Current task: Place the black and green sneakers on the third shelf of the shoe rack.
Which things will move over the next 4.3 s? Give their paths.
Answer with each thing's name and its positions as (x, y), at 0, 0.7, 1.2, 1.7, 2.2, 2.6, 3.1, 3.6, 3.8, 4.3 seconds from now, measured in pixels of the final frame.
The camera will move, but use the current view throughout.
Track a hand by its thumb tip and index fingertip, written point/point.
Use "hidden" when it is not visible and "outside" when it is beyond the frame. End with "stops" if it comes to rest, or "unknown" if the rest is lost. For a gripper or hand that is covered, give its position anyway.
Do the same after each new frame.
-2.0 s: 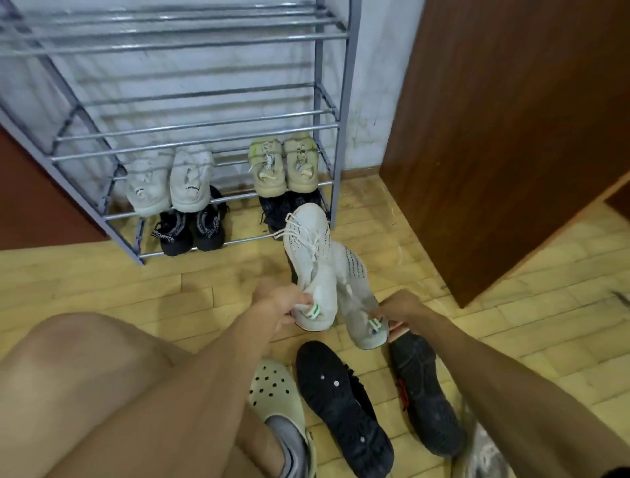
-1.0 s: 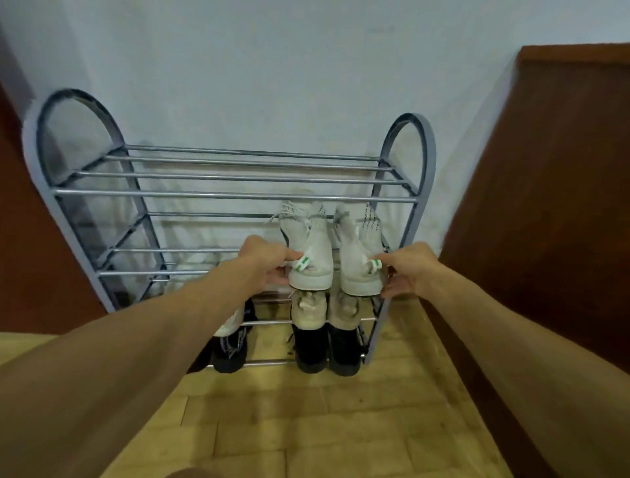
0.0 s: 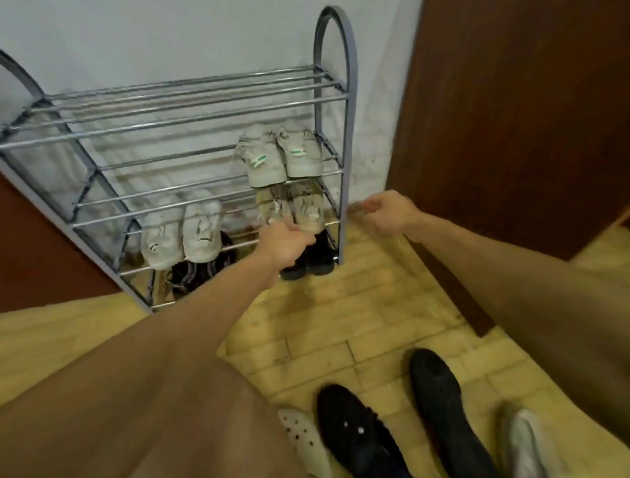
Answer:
black and green sneaker: (359, 436) (359, 436) (381, 409) (356, 382) (357, 389) (348, 310) (245, 160) (92, 229) (86, 293) (116, 407)
left hand: (315, 234)/(308, 235) (398, 433)/(394, 420) (366, 411)/(366, 418) (362, 419)/(343, 413) (334, 399)/(330, 405) (356, 353)/(336, 347) (243, 244)/(240, 243) outside outside outside
right hand: (365, 215)/(359, 209) outside/(417, 472) (413, 462)/(422, 435) (396, 431)/(390, 409) (378, 436)/(385, 428) (377, 366)/(374, 356) (261, 221)/(272, 220) (65, 319)/(92, 296) (47, 385)/(72, 361) outside/(91, 453)

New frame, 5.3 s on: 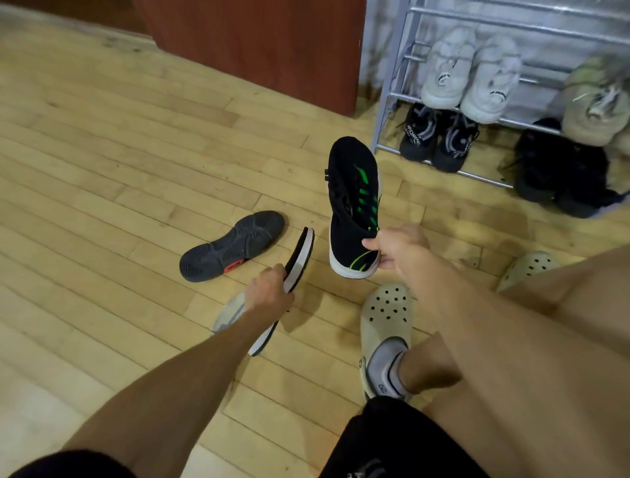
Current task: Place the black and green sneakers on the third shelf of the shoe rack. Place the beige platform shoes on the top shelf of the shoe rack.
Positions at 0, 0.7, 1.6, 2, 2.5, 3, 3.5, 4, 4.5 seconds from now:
black and green sneaker: (354, 206) (357, 227) (371, 165) (543, 91) outside outside outside stops
black and green sneaker: (285, 288) (316, 310) (305, 202) (422, 99) outside outside outside stops
beige platform shoe: (229, 313) (229, 313) (229, 313) (229, 313) (229, 313) (229, 313) (229, 313) (229, 313) (217, 360)
left hand: (289, 291)/(283, 278) (311, 339)/(294, 325) (300, 242)/(301, 234) (401, 135)/(396, 130) outside outside outside (306, 217)/(299, 222) (222, 362)/(211, 343)
right hand: (362, 242)/(374, 239) (367, 258)/(380, 254) (404, 207)/(406, 195) (580, 133)/(581, 125) outside outside (583, 11)/(602, 8) (355, 191)/(368, 204) (284, 305)/(291, 279)

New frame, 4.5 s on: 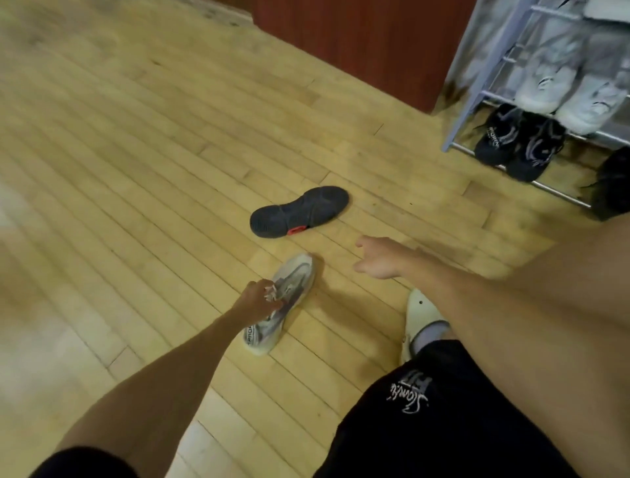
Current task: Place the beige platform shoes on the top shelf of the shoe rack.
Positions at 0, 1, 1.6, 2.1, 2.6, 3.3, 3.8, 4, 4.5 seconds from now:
beige platform shoe: (281, 303) (306, 303) (459, 114) outside outside outside outside outside outside
left hand: (283, 306)/(273, 289) (304, 336)/(299, 316) (455, 162)/(455, 141) outside outside outside outside outside outside
right hand: (354, 264)/(359, 245) (352, 270)/(351, 263) (488, 134)/(485, 131) outside outside outside outside outside outside

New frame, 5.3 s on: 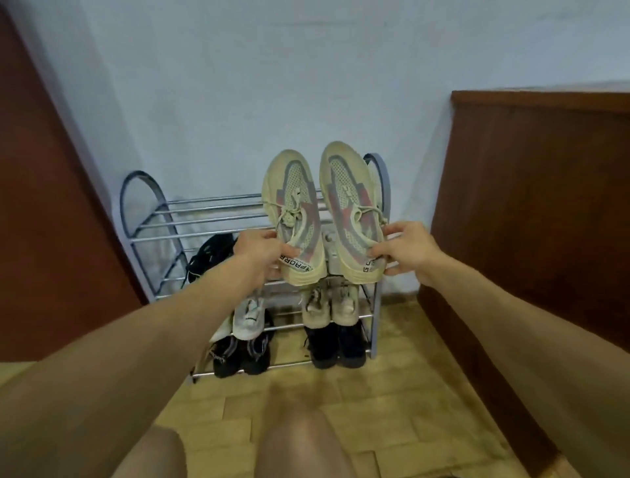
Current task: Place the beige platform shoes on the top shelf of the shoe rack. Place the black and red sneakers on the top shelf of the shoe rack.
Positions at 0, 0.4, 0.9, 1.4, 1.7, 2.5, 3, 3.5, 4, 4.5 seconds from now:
beige platform shoe: (294, 217) (301, 190) (306, 198) stops
beige platform shoe: (351, 212) (347, 185) (340, 194) stops
black and red sneaker: outside outside outside outside outside outside outside outside outside (441, 435)
left hand: (302, 255)/(292, 238) (301, 206)/(293, 201) (308, 194)/(299, 203) (392, 273)/(388, 270) (473, 422)/(474, 426) outside outside outside outside (422, 473)/(416, 465)
right hand: (366, 256)/(373, 239) (356, 206)/(362, 200) (348, 192)/(350, 198) (418, 278)/(413, 274) (493, 410)/(486, 404) outside outside outside outside (438, 464)/(436, 459)

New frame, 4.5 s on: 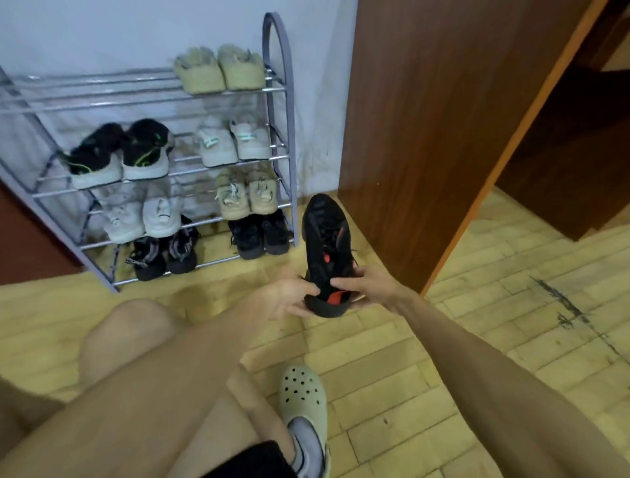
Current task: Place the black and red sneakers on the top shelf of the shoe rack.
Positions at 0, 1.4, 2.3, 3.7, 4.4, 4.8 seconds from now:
black and red sneaker: (328, 254) outside outside (23, 423) outside outside
left hand: (319, 292)/(316, 291) outside outside outside outside outside
right hand: (331, 284)/(332, 285) (17, 389)/(32, 373) (29, 426)/(54, 406) (85, 423)/(96, 408) outside (13, 138)/(33, 140)

